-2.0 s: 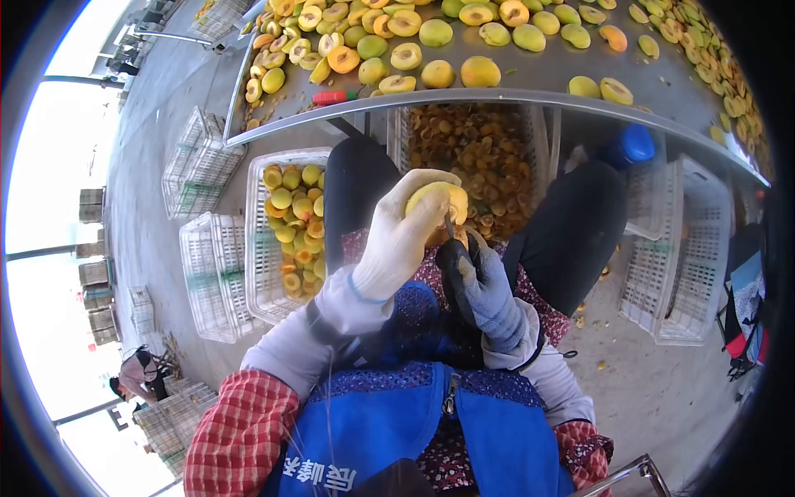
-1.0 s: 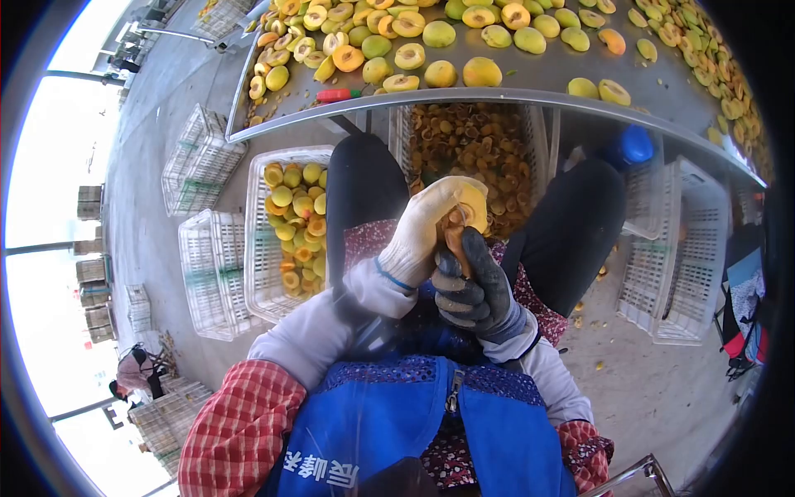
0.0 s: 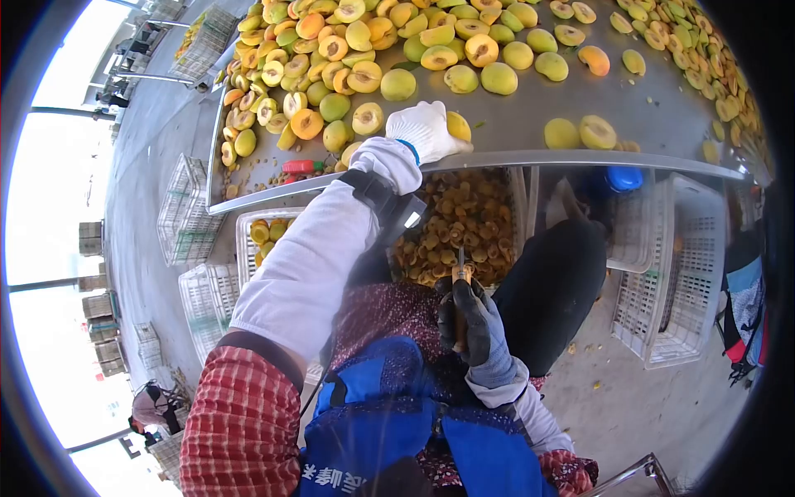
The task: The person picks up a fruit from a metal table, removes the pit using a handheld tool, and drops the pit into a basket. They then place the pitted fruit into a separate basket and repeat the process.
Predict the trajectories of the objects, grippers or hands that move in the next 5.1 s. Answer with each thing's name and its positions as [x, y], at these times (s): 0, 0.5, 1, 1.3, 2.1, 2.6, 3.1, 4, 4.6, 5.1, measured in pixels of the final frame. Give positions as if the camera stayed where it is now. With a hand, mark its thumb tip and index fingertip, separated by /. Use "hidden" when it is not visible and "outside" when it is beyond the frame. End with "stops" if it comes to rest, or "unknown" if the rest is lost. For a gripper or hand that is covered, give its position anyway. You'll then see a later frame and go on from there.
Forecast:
wooden-handled pitting tool: [462, 278] [461, 262] [401, 317] [403, 334] [415, 346] [416, 344] [411, 345] [413, 343] [409, 349] [406, 360]
large yellow peach half: [455, 128] [415, 263] [353, 322] [355, 343] [381, 352] [388, 341] [386, 327] [386, 338] [389, 333] [397, 334]
peach pit with yellow flesh: hidden [431, 257] [382, 298] [386, 312] [400, 330] hidden hidden hidden hidden hidden
left hand: [467, 145]/[434, 121] [413, 308]/[423, 208] [321, 303]/[379, 267] [331, 316]/[379, 288] [373, 320]/[407, 311] [392, 326]/[416, 300] [407, 324]/[410, 302] [409, 324]/[403, 306] [405, 318]/[402, 298] [423, 326]/[418, 303]
right hand: [463, 282]/[446, 284] [455, 270]/[440, 255] [399, 336]/[401, 310] [399, 353]/[402, 333] [412, 365]/[412, 339] [412, 364]/[404, 337] [408, 366]/[394, 356] [419, 339]/[409, 360] [420, 339]/[401, 365] [412, 341]/[395, 373]

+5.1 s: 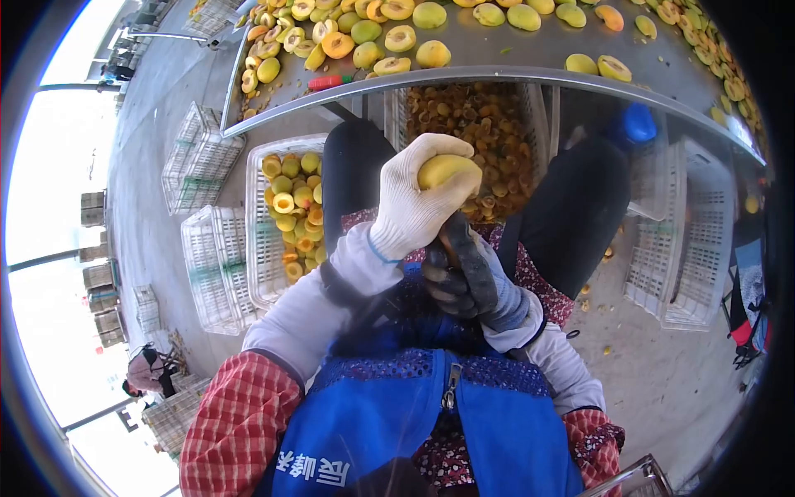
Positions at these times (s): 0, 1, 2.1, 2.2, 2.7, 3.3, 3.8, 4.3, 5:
wooden-handled pitting tool: [448, 234] [427, 239] [434, 212] [427, 212] [451, 193] [438, 189] [472, 166] [483, 118] [429, 193]
large yellow peach half: [448, 178] [435, 199] hidden hidden hidden hidden hidden hidden hidden
yellow peach half with brown blemish: [393, 66] [393, 66] [393, 66] [393, 66] [393, 66] [393, 66] [396, 60] [442, 135] [412, 173]
peach pit with yellow flesh: hidden [440, 210] [436, 184] [429, 184] [456, 169] [478, 135] hidden hidden hidden
left hand: [472, 181]/[466, 158] [422, 176]/[454, 168] [258, 185]/[252, 184] [287, 178]/[286, 172] [436, 169]/[434, 158] [436, 171]/[430, 177] [412, 66]/[392, 52] [452, 162]/[444, 97] [388, 139]/[408, 141]
right hand: [456, 208]/[434, 252] [444, 225]/[416, 266] [447, 197]/[426, 238] [444, 196]/[425, 237] [466, 175]/[438, 214] [449, 173]/[430, 212] [473, 164]/[455, 178] [467, 125]/[459, 124] [433, 215]/[438, 186]

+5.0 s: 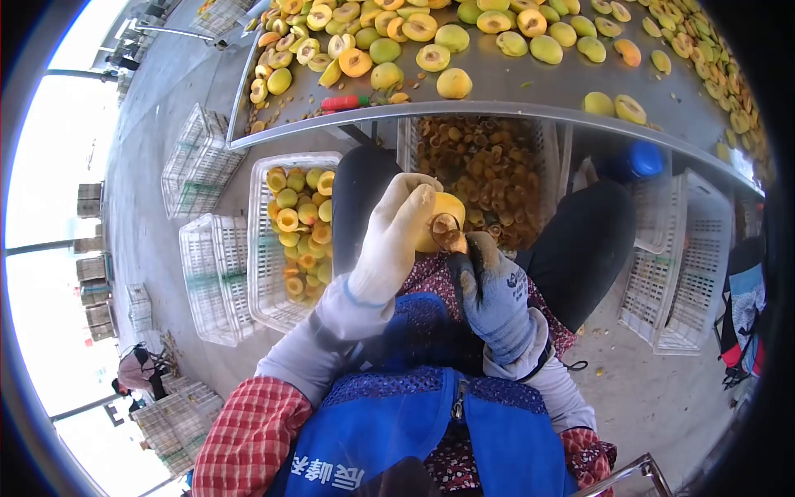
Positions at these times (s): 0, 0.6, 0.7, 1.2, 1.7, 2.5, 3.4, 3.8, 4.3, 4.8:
wooden-handled pitting tool: [455, 244] [455, 255] [458, 255] [474, 262] [472, 257] [470, 267] [488, 222] [523, 194] [482, 222] [470, 248]
yellow peach half with brown blemish: [439, 220] [448, 224] [453, 222] [462, 230] [467, 225] [478, 235] hidden hidden hidden hidden
golden yellow peach half: [453, 83] [453, 83] [453, 83] [453, 83] [453, 83] [453, 83] [453, 83] [462, 74] [471, 192] [472, 216]
left hand: [419, 188]/[437, 187] [432, 206]/[449, 196] [432, 206]/[450, 193] [450, 234]/[456, 209] [486, 227]/[495, 212] [475, 208]/[495, 214] [459, 87]/[426, 78] [476, 90]/[469, 55] [483, 187]/[481, 167] [479, 199]/[488, 205]
right hand: [458, 265]/[464, 237] [451, 277]/[457, 248] [458, 280]/[462, 249] [475, 291]/[475, 248] [465, 282]/[457, 250] [491, 258]/[459, 286] [501, 217]/[482, 234] [538, 194]/[502, 205] [477, 248]/[485, 212] [473, 260]/[459, 270]

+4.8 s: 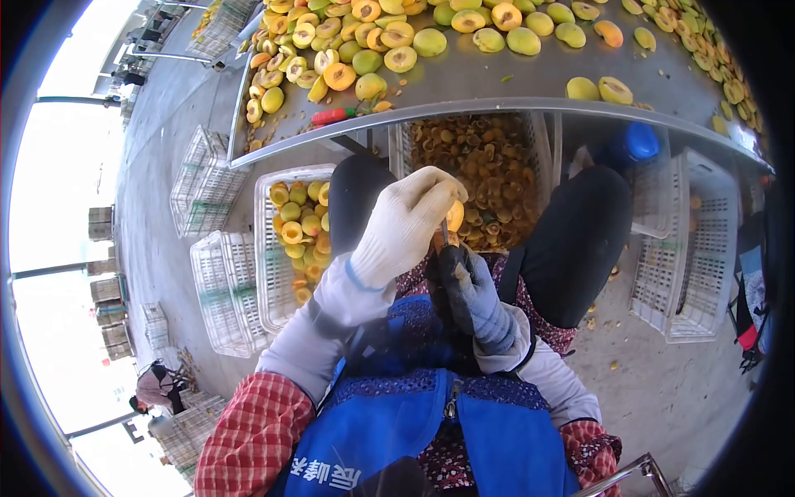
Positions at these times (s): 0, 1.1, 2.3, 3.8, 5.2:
wooden-handled pitting tool: [446, 245] [457, 263] [480, 202] [454, 250] [451, 257]
golden yellow peach half: [447, 214] [469, 230] hidden hidden hidden
greenish yellow peach half: [370, 87] [370, 87] [377, 83] [451, 216] [459, 222]
left hand: [447, 195]/[459, 200] [474, 187]/[485, 213] [390, 82]/[369, 68] [436, 207]/[457, 196] [435, 198]/[454, 209]
right hand: [448, 256]/[439, 268] [470, 261]/[443, 284] [490, 196]/[464, 215] [443, 277]/[447, 247] [469, 245]/[446, 279]

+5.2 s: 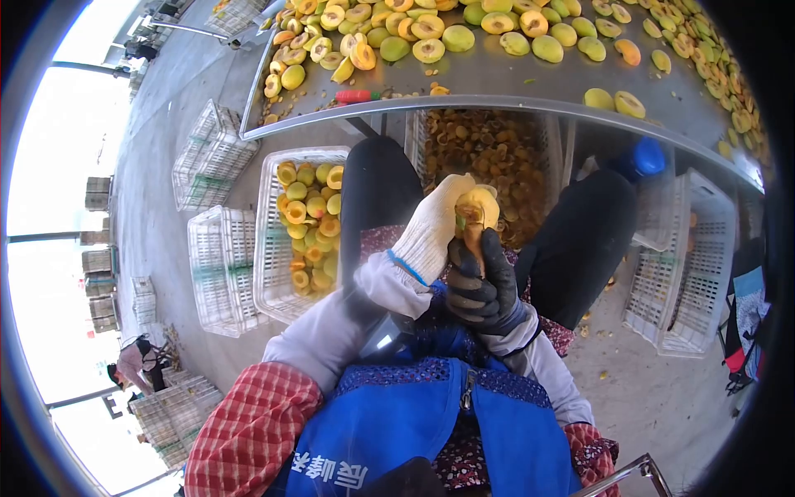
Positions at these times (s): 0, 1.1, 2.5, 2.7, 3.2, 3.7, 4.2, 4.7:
wooden-handled pitting tool: [473, 237] [506, 193] [471, 240] [473, 242] [478, 244] [476, 250] [490, 250] [488, 217]
small yellow peach half: [343, 71] [351, 61] [472, 209] [479, 212] [485, 210] [497, 220] [506, 219] [308, 154]
left hand: [460, 180]/[476, 194] [364, 74]/[354, 60] [462, 203]/[474, 196] [465, 195]/[476, 189] [465, 197]/[476, 186] [499, 204]/[504, 197] [502, 190]/[516, 199] [321, 148]/[309, 142]
right hand: [490, 228]/[468, 257] [519, 189]/[497, 199] [460, 259]/[469, 242] [467, 266]/[460, 237] [471, 269]/[467, 244] [466, 270]/[456, 255] [510, 243]/[483, 263] [503, 212]/[480, 235]

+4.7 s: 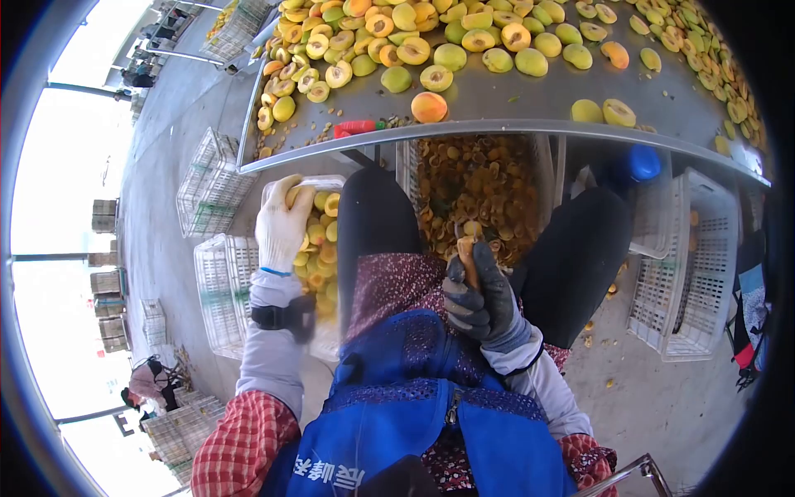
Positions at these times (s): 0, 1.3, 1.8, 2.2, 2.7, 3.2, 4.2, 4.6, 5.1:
wooden-handled pitting tool: [466, 252] [456, 250] [461, 257] [451, 269] [450, 273] [448, 277] [472, 223] [462, 210] [440, 247]
orange peach half: [429, 107] [435, 226] [442, 234] [441, 237] [449, 235] [451, 250] hidden hidden hidden
pale yellow peach half: [318, 92] [318, 92] [318, 92] [318, 92] [318, 92] [318, 92] [317, 90] [368, 141] [429, 226]
left hand: [307, 189]/[297, 182] [421, 252]/[450, 192] [440, 251]/[451, 201] [438, 244]/[449, 208] [462, 230]/[467, 217] [437, 220]/[459, 221] [325, 89]/[310, 81] [382, 132]/[372, 123] [417, 197]/[438, 213]
right hand: [482, 246]/[458, 271] [452, 272]/[460, 250] [451, 285]/[448, 256] [456, 279]/[438, 279] [451, 278]/[429, 286] [466, 269]/[452, 304] [483, 220]/[459, 230] [464, 210]/[445, 222] [436, 266]/[443, 239]

